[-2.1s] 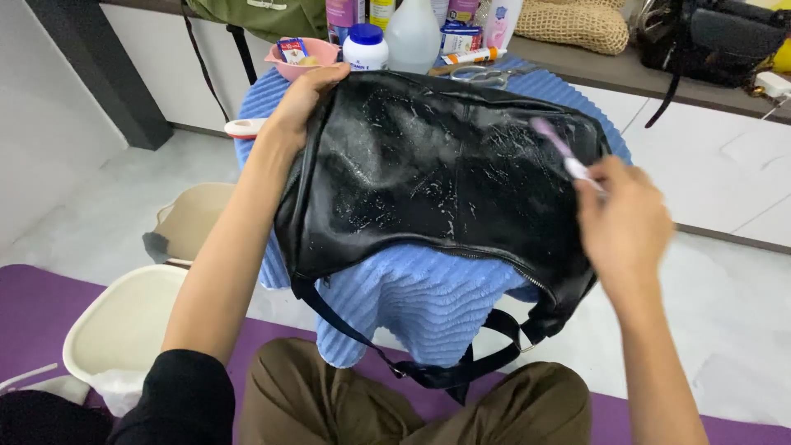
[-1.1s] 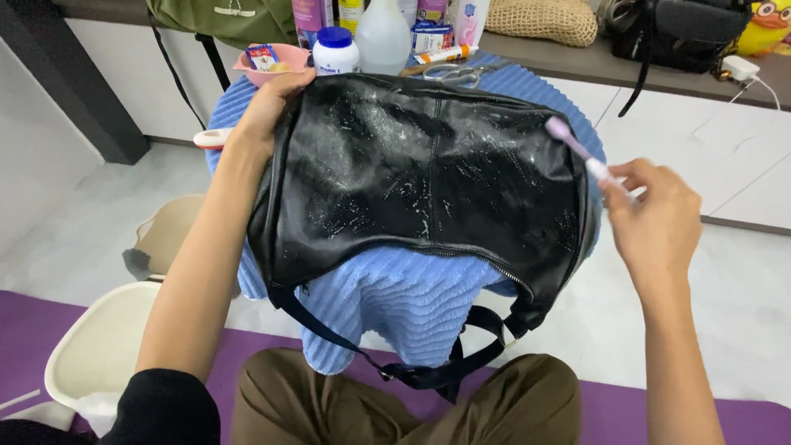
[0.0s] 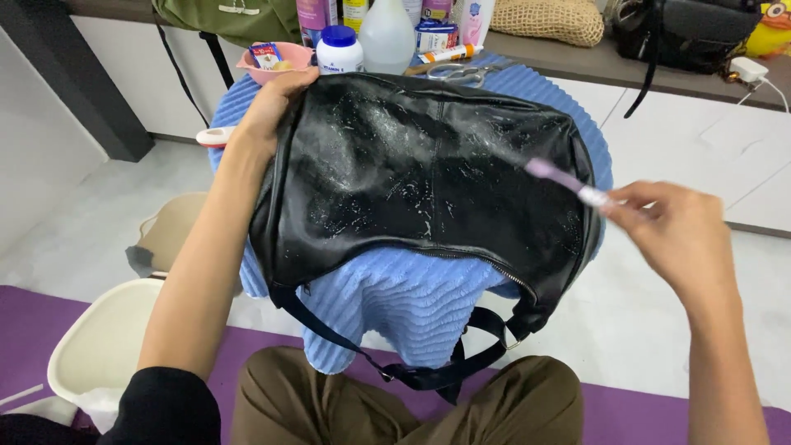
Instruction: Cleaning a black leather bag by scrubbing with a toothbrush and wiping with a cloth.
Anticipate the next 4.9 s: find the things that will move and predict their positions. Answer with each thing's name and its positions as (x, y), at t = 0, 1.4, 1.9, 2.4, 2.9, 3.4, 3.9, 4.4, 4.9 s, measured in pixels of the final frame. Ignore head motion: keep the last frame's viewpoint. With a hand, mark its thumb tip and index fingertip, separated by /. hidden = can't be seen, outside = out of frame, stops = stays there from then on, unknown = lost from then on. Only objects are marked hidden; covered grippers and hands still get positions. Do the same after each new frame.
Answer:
purple and white toothbrush: (588, 194) (534, 151) (524, 150) (495, 150) (482, 144) (464, 144) (433, 141) (441, 131) (398, 143)
right hand: (614, 218)/(618, 199) (549, 167)/(556, 156) (542, 165)/(548, 156) (513, 164)/(513, 157) (502, 157)/(501, 148) (485, 159)/(485, 147) (451, 156)/(450, 144) (459, 150)/(460, 135) (419, 158)/(418, 145)

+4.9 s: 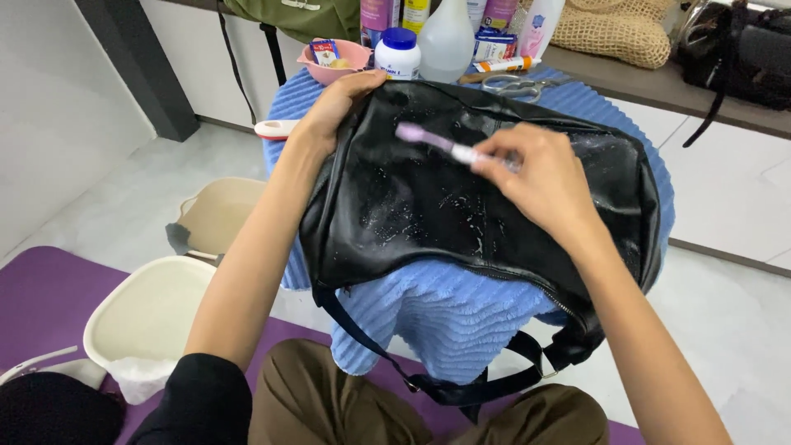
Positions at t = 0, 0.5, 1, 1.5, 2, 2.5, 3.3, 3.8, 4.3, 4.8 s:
black leather bag: (480, 183) (479, 185) (478, 183) (479, 181) (480, 182) (480, 182) (482, 180) (481, 181) (475, 181) (394, 149)
purple and white toothbrush: (461, 152) (462, 175) (520, 182) (554, 231) (535, 228) (516, 234) (571, 237) (579, 267) (546, 212) (430, 147)
left hand: (377, 76)/(394, 81) (379, 77)/(394, 82) (377, 73)/(393, 80) (377, 71)/(391, 76) (375, 73)/(390, 77) (378, 73)/(392, 79) (378, 72)/(393, 76) (378, 71)/(393, 78) (377, 70)/(390, 84) (392, 141)/(399, 149)
right hand: (481, 169)/(481, 156) (484, 189)/(476, 174) (540, 199)/(538, 182) (577, 246)/(576, 234) (555, 243)/(554, 229) (537, 246)/(529, 233) (587, 253)/(598, 241) (602, 279)/(595, 279) (571, 237)/(554, 222) (432, 158)/(416, 148)

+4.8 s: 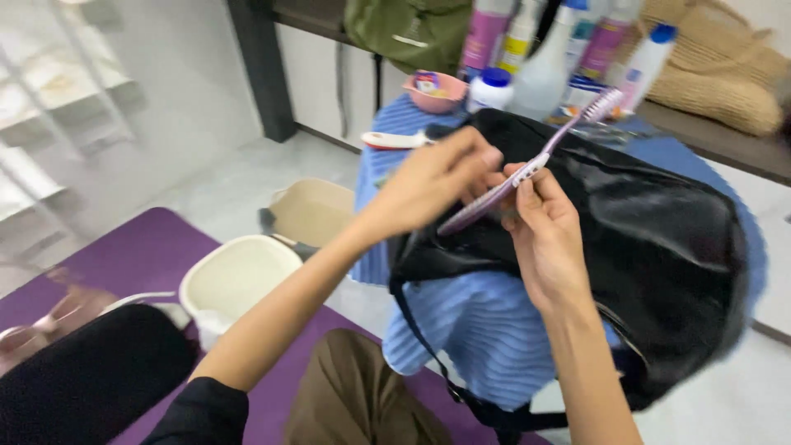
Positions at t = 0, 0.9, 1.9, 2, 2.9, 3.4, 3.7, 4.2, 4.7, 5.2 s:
purple and white toothbrush: (529, 168) (391, 91) (420, 111) (420, 118) stops
grey-green cleaning cloth: hidden (402, 174) (402, 174) (402, 174) (361, 130) (430, 250) (435, 251) (437, 228) (415, 150) (466, 223)
left hand: (493, 159)/(495, 169) (371, 103)/(367, 108) (409, 113)/(404, 101) (415, 113)/(402, 108) (353, 90)/(354, 109) (417, 286)/(417, 277) (417, 278)/(449, 247) (417, 255)/(443, 220) (407, 190)/(423, 146) (457, 250)/(477, 223)
right hand: (524, 180)/(509, 170) (470, 217)/(487, 181) (552, 207)/(556, 189) (533, 227)/(535, 210) (478, 322)/(456, 285) (451, 281)/(427, 265) (453, 275)/(429, 259) (488, 256)/(451, 240) (512, 268)/(497, 250) (520, 258)/(497, 240)

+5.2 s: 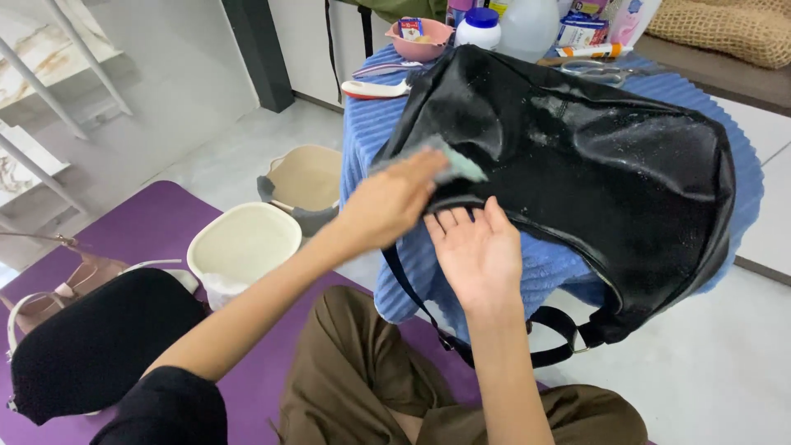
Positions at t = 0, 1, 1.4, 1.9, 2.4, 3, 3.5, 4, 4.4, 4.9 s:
black leather bag: (562, 158) (543, 154) (544, 152) (550, 155) (544, 155) (546, 154) (548, 172) stops
grey-green cleaning cloth: (435, 161) (503, 179) (440, 169) (516, 188) (504, 190) (484, 39) (445, 133) (460, 105) (472, 153) (482, 132)
left hand: (425, 188)/(446, 160) (494, 204)/(517, 175) (450, 190)/(456, 171) (518, 209)/(544, 202) (501, 198)/(507, 221) (479, 63)/(491, 43) (451, 149)/(456, 149) (473, 133)/(484, 103) (478, 151)/(481, 169) (497, 159)/(506, 136)
right hand: (494, 195)/(472, 179) (572, 211)/(524, 193) (581, 207)/(524, 190) (603, 190)/(539, 181) (551, 197)/(530, 187) (500, 205)/(514, 221) (497, 214)/(500, 187) (495, 219)/(496, 201) (498, 217)/(501, 203) (493, 222)/(499, 210)

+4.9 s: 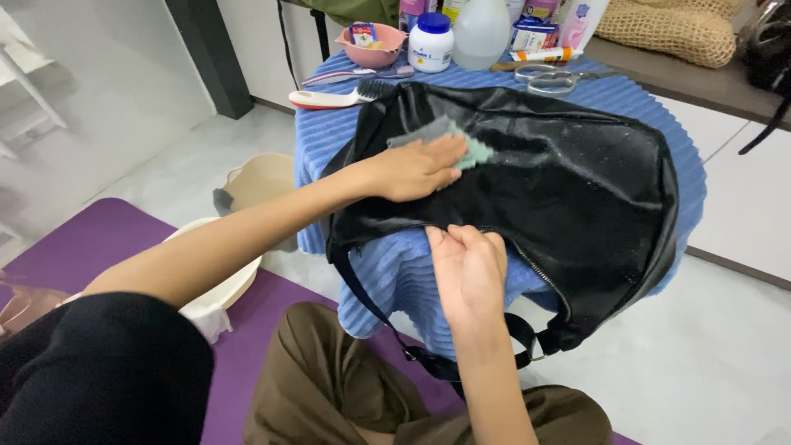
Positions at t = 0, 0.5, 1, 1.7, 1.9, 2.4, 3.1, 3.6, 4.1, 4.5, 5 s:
grey-green cleaning cloth: (445, 142) (500, 157) (487, 164) (505, 208) (489, 194) (491, 192) (535, 147) (576, 133) (651, 168) (619, 153) (594, 136)
left hand: (458, 170)/(468, 146) (527, 153)/(519, 148) (503, 190)/(517, 169) (526, 201)/(533, 226) (511, 215)/(507, 216) (485, 210)/(525, 207) (555, 162)/(570, 110) (586, 95)/(580, 120) (647, 191)/(672, 185) (605, 165)/(607, 168) (592, 155)/(587, 157)
right hand: (459, 233)/(464, 221) (459, 236)/(463, 212) (458, 235)/(463, 225) (458, 219)/(469, 212) (522, 215)/(500, 206) (565, 262)/(568, 229) (555, 259)/(558, 284) (559, 260)/(564, 286) (549, 261)/(550, 276) stops

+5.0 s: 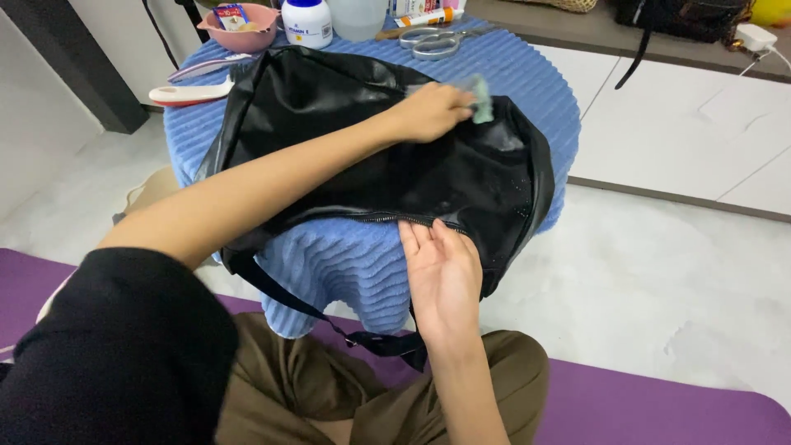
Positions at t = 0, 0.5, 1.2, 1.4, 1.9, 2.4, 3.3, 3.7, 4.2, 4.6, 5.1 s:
grey-green cleaning cloth: (467, 96) (484, 174) (492, 137) (481, 129) (507, 205) (533, 197) (501, 225) (350, 153) (494, 203) (482, 114) (355, 86)
left hand: (468, 116)/(467, 118) (477, 192)/(494, 199) (486, 161)/(512, 147) (483, 150)/(499, 142) (493, 245)/(522, 222) (523, 237)/(551, 217) (480, 265)/(510, 244) (330, 180)/(348, 171) (483, 236)/(506, 218) (479, 137)/(489, 119) (350, 110)/(351, 100)
right hand: (437, 225)/(438, 242) (437, 230)/(436, 241) (445, 250)/(446, 219) (491, 300)/(516, 281) (502, 299)/(505, 289) (522, 291)/(518, 274) (529, 296)/(532, 271) (537, 300)/(532, 281) (526, 301)/(524, 282) stops

